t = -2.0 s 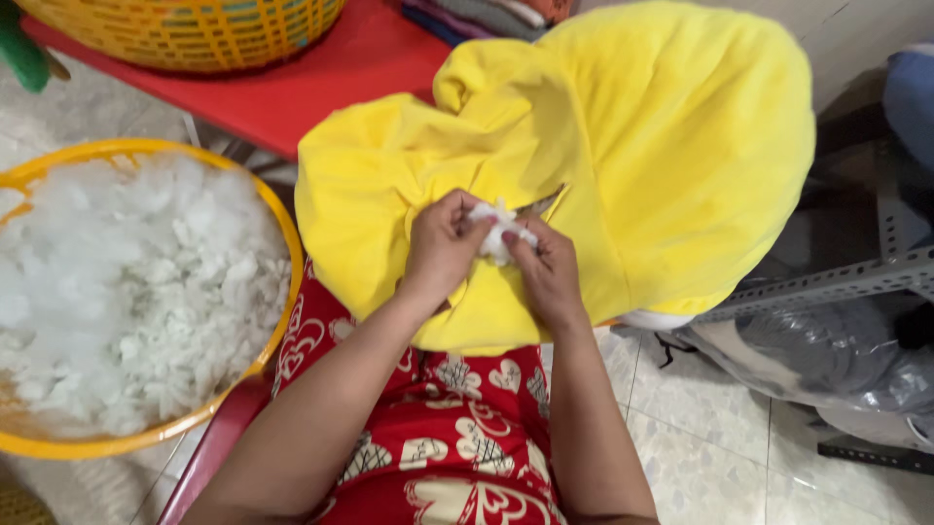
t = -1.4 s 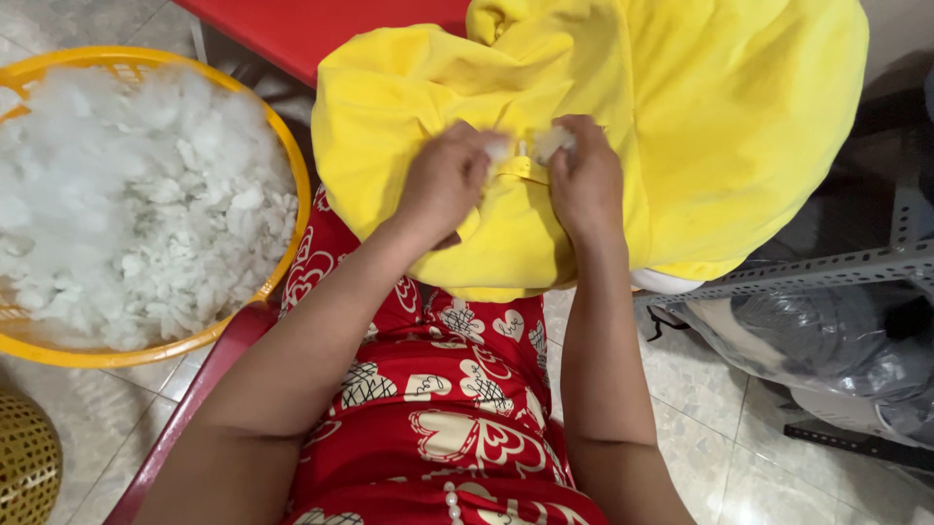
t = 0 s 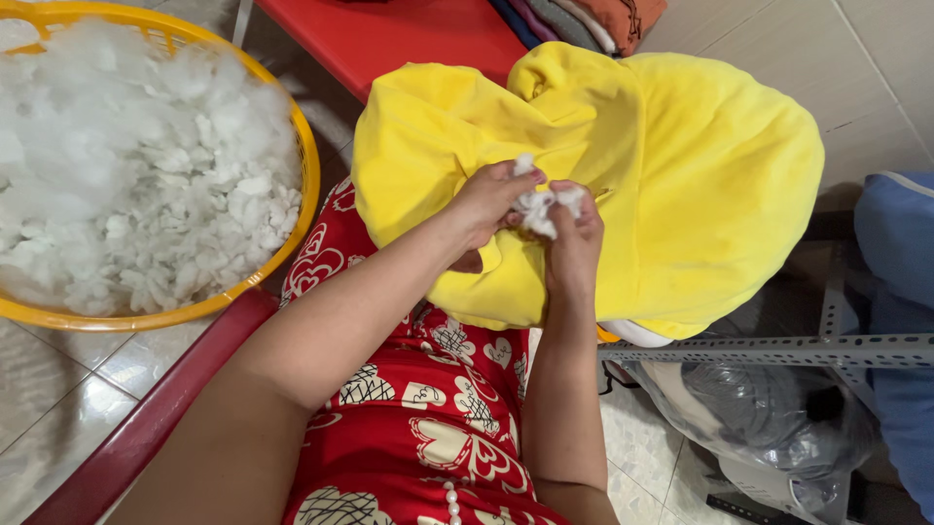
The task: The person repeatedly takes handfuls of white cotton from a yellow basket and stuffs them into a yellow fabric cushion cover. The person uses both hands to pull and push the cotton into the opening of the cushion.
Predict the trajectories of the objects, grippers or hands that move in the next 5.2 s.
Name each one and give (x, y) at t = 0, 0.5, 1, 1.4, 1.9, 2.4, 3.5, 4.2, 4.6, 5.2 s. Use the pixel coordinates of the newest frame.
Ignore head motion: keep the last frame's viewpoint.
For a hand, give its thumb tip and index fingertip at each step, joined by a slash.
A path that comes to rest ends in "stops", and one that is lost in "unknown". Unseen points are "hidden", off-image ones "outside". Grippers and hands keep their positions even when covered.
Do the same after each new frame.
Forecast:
white cotton clump: (543, 204) (474, 159) (268, 179) hidden hidden hidden hidden hidden hidden hidden
white cotton clump: hidden hidden hidden hidden hidden hidden hidden (496, 189) (552, 189) (541, 189)
left hand: (539, 171)/(544, 173) (472, 145)/(475, 138) (211, 214)/(190, 209) (228, 253)/(166, 210) (261, 275)/(252, 241) (251, 277)/(257, 236) (511, 248)/(514, 166) (498, 249)/(489, 146) (510, 247)/(506, 148) (524, 210)/(531, 171)
right hand: (551, 206)/(553, 186) (628, 189)/(624, 185) (233, 192)/(225, 177) (236, 228)/(255, 194) (261, 250)/(259, 214) (256, 226)/(245, 190) (539, 246)/(546, 229) (486, 203)/(496, 164) (541, 213)/(568, 163) (528, 241)/(532, 216)

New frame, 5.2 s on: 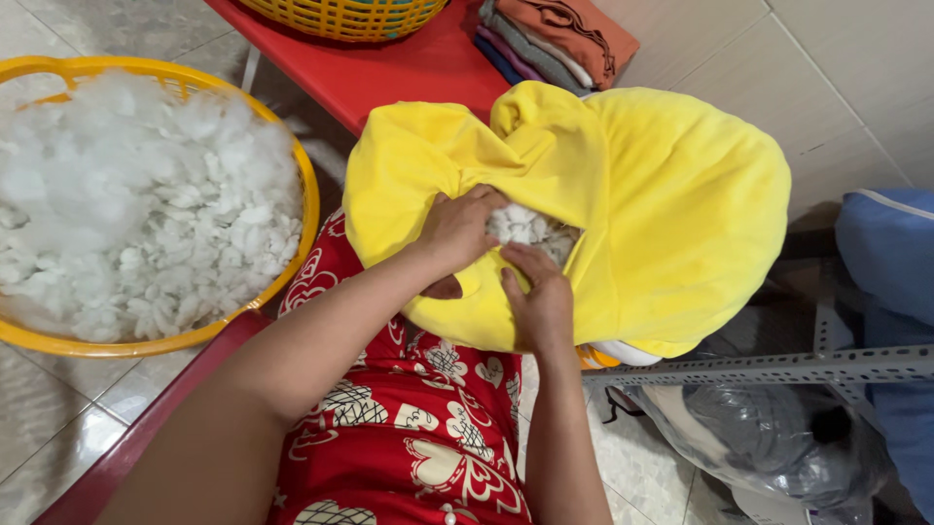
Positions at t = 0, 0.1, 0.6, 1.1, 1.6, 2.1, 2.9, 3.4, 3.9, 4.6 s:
white cotton clump: (512, 223) (510, 228) (496, 221) (485, 219) (504, 230) (507, 228) (501, 216) (517, 224) (548, 229) (524, 229)
left hand: (497, 243)/(502, 207) (493, 232)/(496, 218) (478, 227)/(476, 213) (478, 212)/(478, 210) (480, 214)/(477, 217) (488, 218)/(485, 218) (463, 206)/(471, 186) (487, 231)/(480, 227) (515, 242)/(513, 226) (516, 221)/(515, 224)
right hand: (501, 272)/(503, 248) (505, 275)/(510, 251) (513, 234)/(527, 197) (531, 247)/(552, 197) (542, 236)/(544, 219) (546, 235)/(552, 209) (558, 227)/(561, 210) (534, 238)/(537, 218) (550, 228)/(553, 218) (522, 241)/(528, 201)

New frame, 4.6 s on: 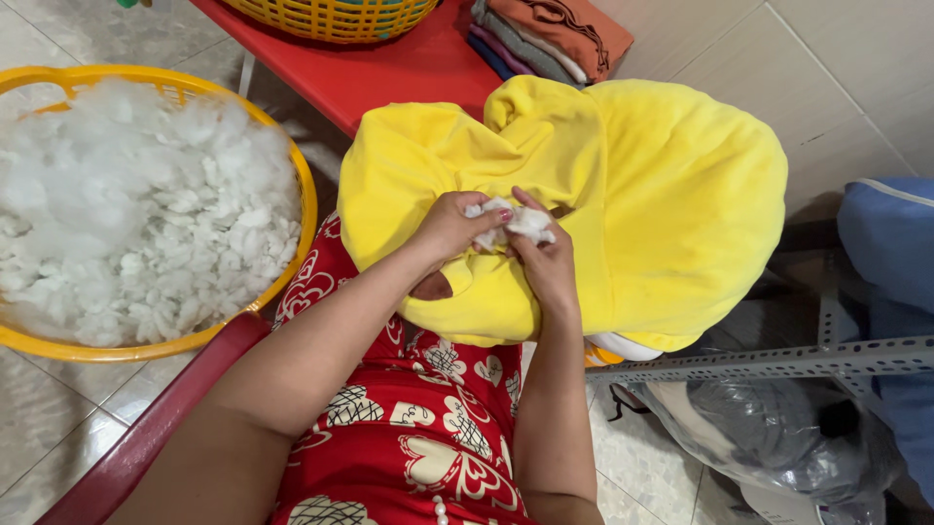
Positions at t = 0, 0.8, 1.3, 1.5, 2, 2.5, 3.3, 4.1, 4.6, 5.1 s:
yellow plush cushion cover: (569, 211) (569, 211) (569, 211) (569, 211) (569, 211) (569, 211) (578, 219) (585, 215) (583, 216) (595, 218)
white cotton clump: (514, 222) (530, 213) (448, 186) (304, 182) (242, 259) hidden hidden hidden hidden hidden
left hand: (505, 213)/(505, 217) (472, 187)/(475, 184) (421, 167)/(422, 169) (273, 173)/(277, 175) (227, 249)/(212, 247) (202, 222)/(175, 208) (497, 262)/(495, 206) (497, 248)/(489, 198) (491, 230)/(491, 227) (495, 246)/(492, 236)
right hand: (512, 233)/(516, 193) (569, 216)/(560, 199) (454, 201)/(439, 173) (324, 212)/(302, 190) (239, 277)/(247, 259) (244, 278)/(235, 249) (519, 241)/(532, 219) (511, 234)/(508, 220) (493, 237)/(503, 209) (518, 224)/(521, 220)

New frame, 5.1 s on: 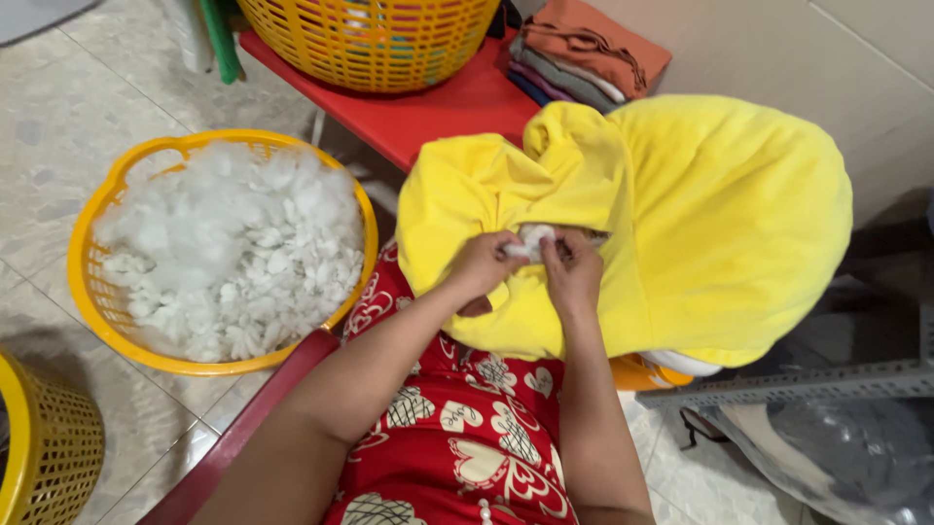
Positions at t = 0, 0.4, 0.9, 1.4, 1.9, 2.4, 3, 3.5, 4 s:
yellow plush cushion cover: (628, 230) (628, 230) (628, 230) (628, 230) (628, 230) (598, 230) (604, 232) (591, 226) (609, 236)
white cotton clump: (531, 242) (527, 229) (516, 248) (522, 239) (517, 245) (514, 247) (431, 220) hidden hidden
left hand: (523, 264)/(520, 254) (497, 233)/(501, 230) (501, 248)/(504, 242) (493, 241)/(497, 224) (503, 253)/(501, 253) (503, 236)/(513, 235) (423, 205)/(427, 198) (251, 274)/(214, 251) (282, 246)/(253, 223)
right hand: (544, 241)/(547, 237) (579, 237)/(585, 235) (529, 254)/(526, 240) (552, 245)/(553, 237) (539, 244)/(531, 234) (521, 241)/(519, 223) (530, 233)/(524, 206) (523, 247)/(532, 217) (511, 263)/(517, 226)

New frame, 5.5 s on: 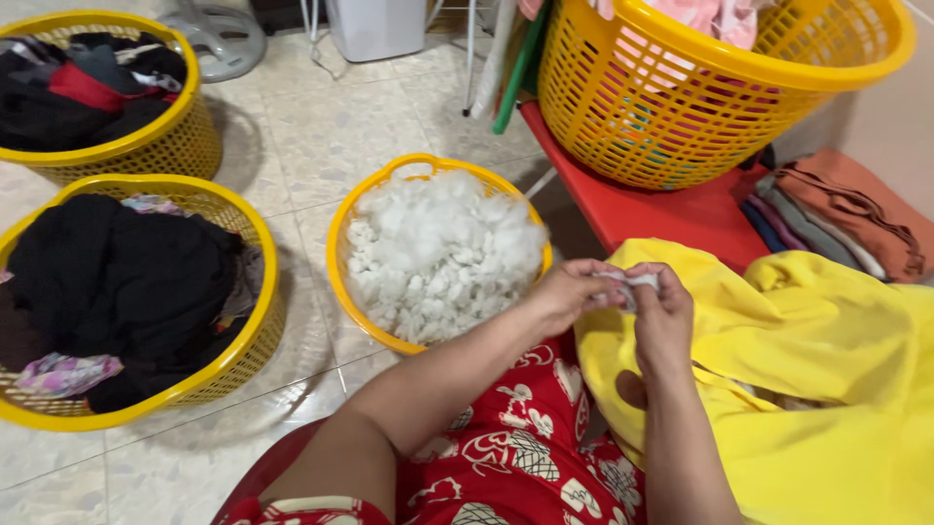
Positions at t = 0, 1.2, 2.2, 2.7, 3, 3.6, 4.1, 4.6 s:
yellow plush cushion cover: (788, 386) (788, 386) (788, 386) (788, 386) (788, 386) (819, 413) (807, 405) (804, 407)
left hand: (611, 281)/(617, 277) (413, 272)/(407, 270) (452, 304)/(454, 286) (456, 289)/(462, 272) (575, 278)/(587, 248) (673, 400)/(695, 336) (663, 397)/(702, 324) (689, 385)/(695, 346)
right hand: (636, 283)/(630, 274) (454, 282)/(455, 267) (469, 305)/(470, 287) (481, 309)/(473, 284) (656, 327)/(651, 311) (716, 397)/(760, 371) (673, 373)/(701, 348) (684, 386)/(709, 370)

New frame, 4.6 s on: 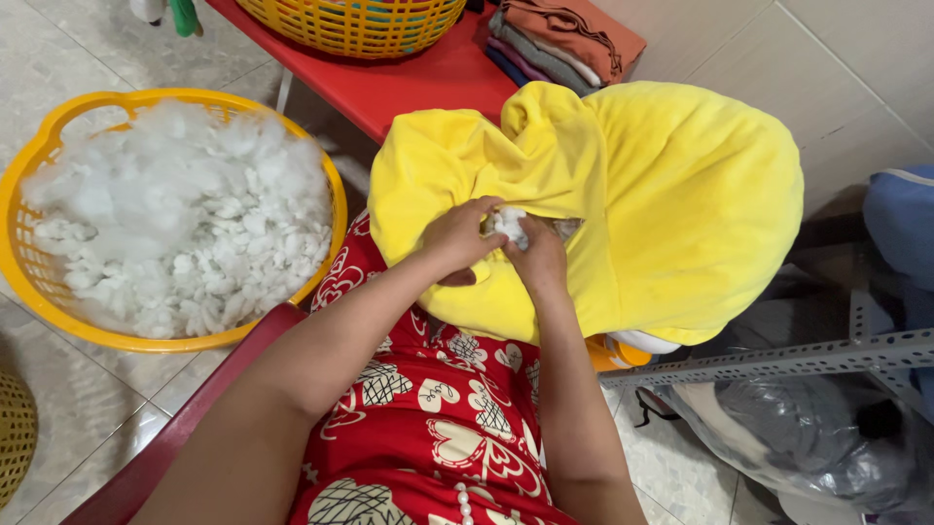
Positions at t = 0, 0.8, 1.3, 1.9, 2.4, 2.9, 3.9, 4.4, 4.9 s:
white cotton clump: (508, 225) (496, 227) (487, 213) (481, 219) (492, 220) (479, 219) hidden hidden hidden
left hand: (505, 240)/(497, 202) (489, 228)/(488, 224) (461, 209)/(463, 204) (464, 218)/(462, 199) (493, 234)/(488, 219) (472, 219)/(467, 207) (240, 225)/(219, 225) (351, 177)/(348, 156) (497, 246)/(496, 202)
right hand: (505, 242)/(519, 218) (498, 240)/(505, 228) (519, 229)/(527, 225) (496, 241)/(504, 218) (495, 237)/(502, 224) (495, 231)/(501, 225) (507, 238)/(515, 230) (507, 237)/(523, 209) (511, 239)/(525, 204)

